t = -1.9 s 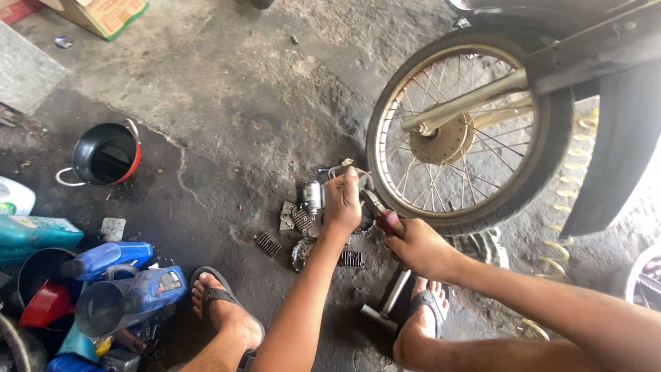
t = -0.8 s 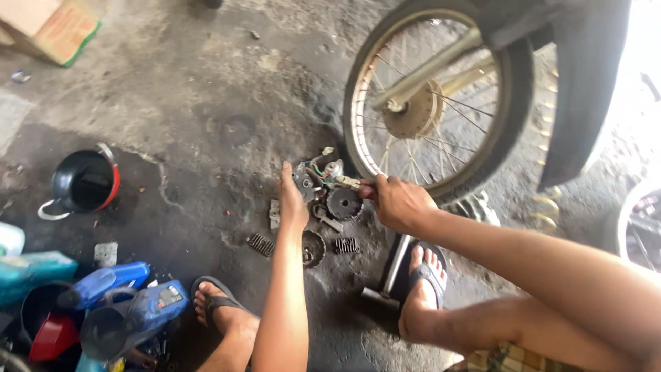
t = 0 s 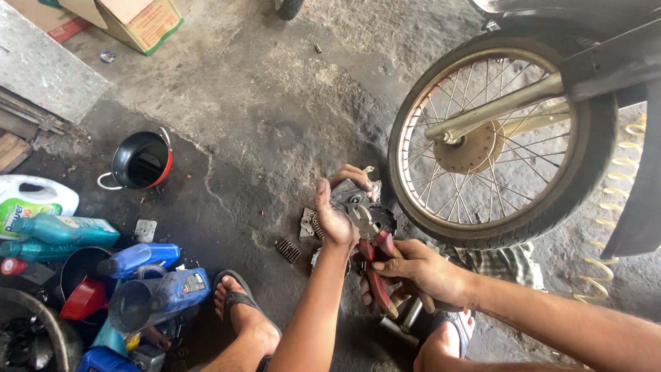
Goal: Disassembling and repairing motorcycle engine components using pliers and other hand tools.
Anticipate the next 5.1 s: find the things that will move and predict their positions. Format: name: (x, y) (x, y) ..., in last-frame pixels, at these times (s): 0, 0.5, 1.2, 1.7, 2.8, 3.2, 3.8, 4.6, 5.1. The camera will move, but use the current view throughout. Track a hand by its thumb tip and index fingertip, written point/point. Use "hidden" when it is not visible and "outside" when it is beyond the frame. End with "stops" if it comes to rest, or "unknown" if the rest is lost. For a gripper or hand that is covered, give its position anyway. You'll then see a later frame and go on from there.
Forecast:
red-handled pliers: (376, 246) (382, 242) (387, 246) (391, 249) (414, 236) (395, 239) (392, 249) (395, 251) (386, 243)
dark finned metal part: (348, 197) (354, 198) (365, 196) (363, 204) (316, 205) (343, 213) (335, 210) hidden hidden
gray finned metal part: (287, 250) (287, 250) (287, 250) (287, 250) (287, 250) (287, 250) (287, 250) (287, 250) (292, 232)
left hand: (321, 178)/(361, 188) (331, 174)/(366, 187) (355, 179)/(375, 193) (344, 190)/(376, 200) (306, 184)/(323, 191) (335, 190)/(359, 199) (349, 209)/(348, 199) (74, 262)/(69, 258) (286, 265)/(295, 254)
right hand: (378, 263)/(369, 272) (386, 255)/(380, 259) (391, 246)/(383, 259) (383, 270)/(396, 284) (427, 248)/(437, 245) (399, 256)/(409, 251) (396, 266)/(396, 251) (397, 264)/(404, 263) (389, 254)/(400, 262)

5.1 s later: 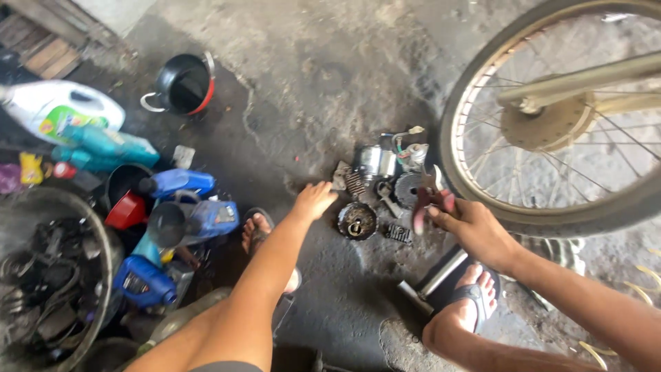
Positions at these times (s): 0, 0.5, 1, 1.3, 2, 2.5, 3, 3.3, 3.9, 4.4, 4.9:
red-handled pliers: (433, 200) (440, 207) (441, 188) (438, 192) (440, 188) (439, 191) (442, 199) (441, 194) (449, 186) (467, 187) (425, 207)
gray finned metal part: (329, 175) (340, 152) (404, 132) (424, 137) (410, 134) (413, 137) (424, 150) (419, 147) (383, 146) (365, 145) (390, 144)
left hand: (320, 207)/(330, 197) (336, 134)/(350, 139) (390, 99)/(417, 118) (407, 104)/(435, 127) (393, 101)/(424, 120) (398, 110)/(426, 127) (415, 140)/(433, 144) (413, 133)/(428, 139) (422, 137)/(414, 157) (365, 118)/(366, 138) (376, 110)/(403, 134)
right hand: (434, 212)/(444, 222) (435, 233)/(434, 218) (439, 210)/(437, 216) (444, 208)/(426, 203) (449, 201)/(428, 193) (450, 204)/(428, 197) (441, 219)/(435, 225) (436, 219)/(440, 229) (454, 210)/(467, 207) (489, 196)/(501, 187) (424, 228)/(424, 234)

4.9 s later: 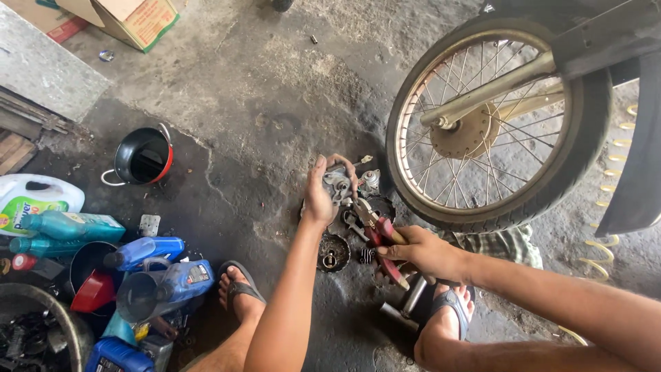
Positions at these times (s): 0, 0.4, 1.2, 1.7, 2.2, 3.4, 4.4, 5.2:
red-handled pliers: (379, 232) (377, 235) (388, 236) (389, 232) (390, 232) (385, 239) (386, 259) (384, 223)
gray finned metal part: (338, 183) (345, 189) (360, 192) (368, 194) hidden (361, 206) (294, 186) (352, 192)
left hand: (321, 157)/(347, 173) (328, 167)/(356, 181) (350, 181)/(366, 188) (361, 179)/(369, 188) (368, 189)/(363, 207) (352, 194)/(364, 194) (275, 167)/(293, 169) (364, 190)/(365, 187)
right hand: (381, 251)/(384, 257) (383, 249)/(376, 258) (386, 258)/(395, 263) (393, 255)/(406, 255) (405, 246)/(410, 241) (389, 256)/(397, 260) (390, 291)/(389, 291) (382, 244)/(394, 253)

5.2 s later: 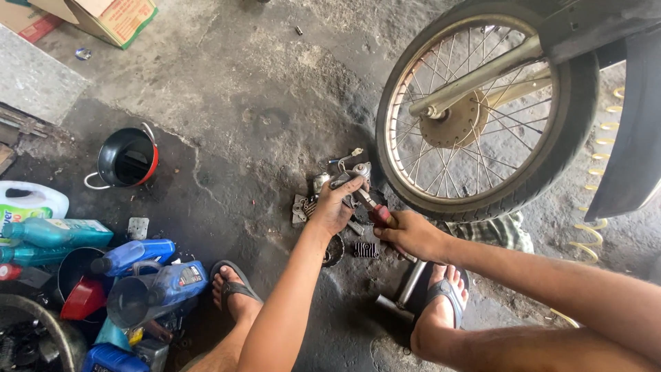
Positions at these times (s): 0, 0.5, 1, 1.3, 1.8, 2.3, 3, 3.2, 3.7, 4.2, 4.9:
red-handled pliers: (378, 212) (398, 238) (408, 225) (399, 226) (395, 239) (398, 238) (378, 216) (376, 217) (378, 213) (379, 218) (392, 223)
gray finned metal part: (345, 182) (288, 186) hidden hidden hidden hidden hidden hidden hidden hidden hidden
finned metal part with hole: (309, 208) (309, 208) (309, 208) (309, 208) (325, 218) (311, 206) (338, 182) (343, 184) (344, 185) (348, 190) (361, 194)
left hand: (357, 179)/(359, 176) (297, 195)/(292, 187) outside (101, 257)/(83, 248) (321, 212)/(319, 205) (320, 208)/(314, 200) (329, 160)/(347, 166) (338, 164)/(360, 167) (340, 164)/(363, 167) (348, 174)/(366, 173) (365, 177)/(386, 182)
right hand: (377, 232)/(389, 240) (395, 250)/(398, 258) (410, 238)/(409, 236) (397, 234)/(408, 244) (391, 251)/(403, 261) (392, 250)/(395, 252) (383, 238)/(389, 245) (383, 237)/(391, 245) (387, 232)/(393, 238) (387, 225)/(379, 227) (391, 241)/(401, 253)

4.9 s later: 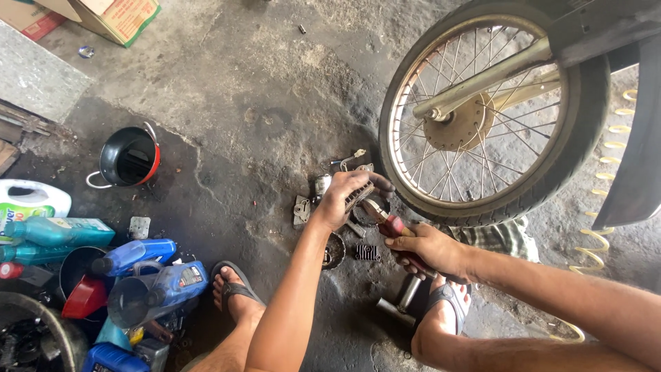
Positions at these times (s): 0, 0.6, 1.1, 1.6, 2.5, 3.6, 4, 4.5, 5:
red-handled pliers: (389, 223) (391, 218) (384, 206) (379, 219) (385, 217) (383, 216) (384, 218) (384, 209) (379, 199)
finned metal part with hole: (358, 194) (363, 185) (348, 186) (346, 180) (351, 182) (356, 188) (359, 188) (352, 188) (348, 193)
left hand: (363, 177)/(384, 182) (363, 173)/(376, 176) (353, 182)/(360, 187) (338, 163)/(354, 160) (346, 165)/(369, 163) (350, 177)/(366, 172) (356, 177)/(371, 178) (349, 180)/(360, 184) (341, 184)/(349, 190)
right hand: (389, 242)/(399, 254) (394, 235)/(404, 245) (395, 215)/(408, 205) (383, 233)/(385, 237) (384, 230)/(389, 242) (392, 231)/(388, 237) (391, 239)/(398, 247) (404, 221)/(407, 218) (393, 198)/(405, 195)

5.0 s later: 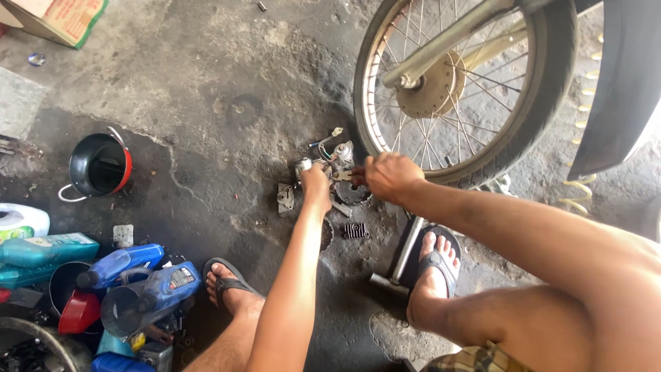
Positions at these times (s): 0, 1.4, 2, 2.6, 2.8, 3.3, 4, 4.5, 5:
red-handled pliers: (356, 176) (336, 204) (335, 204) (339, 203) (340, 203) (358, 211) (365, 206) (376, 208) (351, 215)
finned metal part with hole: (326, 174) (309, 173) (307, 173) (310, 172) (312, 172) (330, 182) (334, 184) (306, 193) (320, 189)
left hand: (319, 166)/(327, 170) (287, 152)/(310, 153) (287, 153)/(314, 154) (296, 156)/(318, 154) (300, 161)/(320, 155) (317, 167)/(339, 169) (321, 173)/(336, 178) (289, 172)/(311, 177) (303, 157)/(334, 174)
right hand: (370, 173)/(382, 168) (346, 220)/(341, 220) (346, 217)/(341, 223) (352, 215)/(348, 222) (351, 211)/(345, 217) (358, 234)/(367, 238) (377, 223)/(382, 219) (395, 213)/(397, 206) (358, 233)/(361, 235)

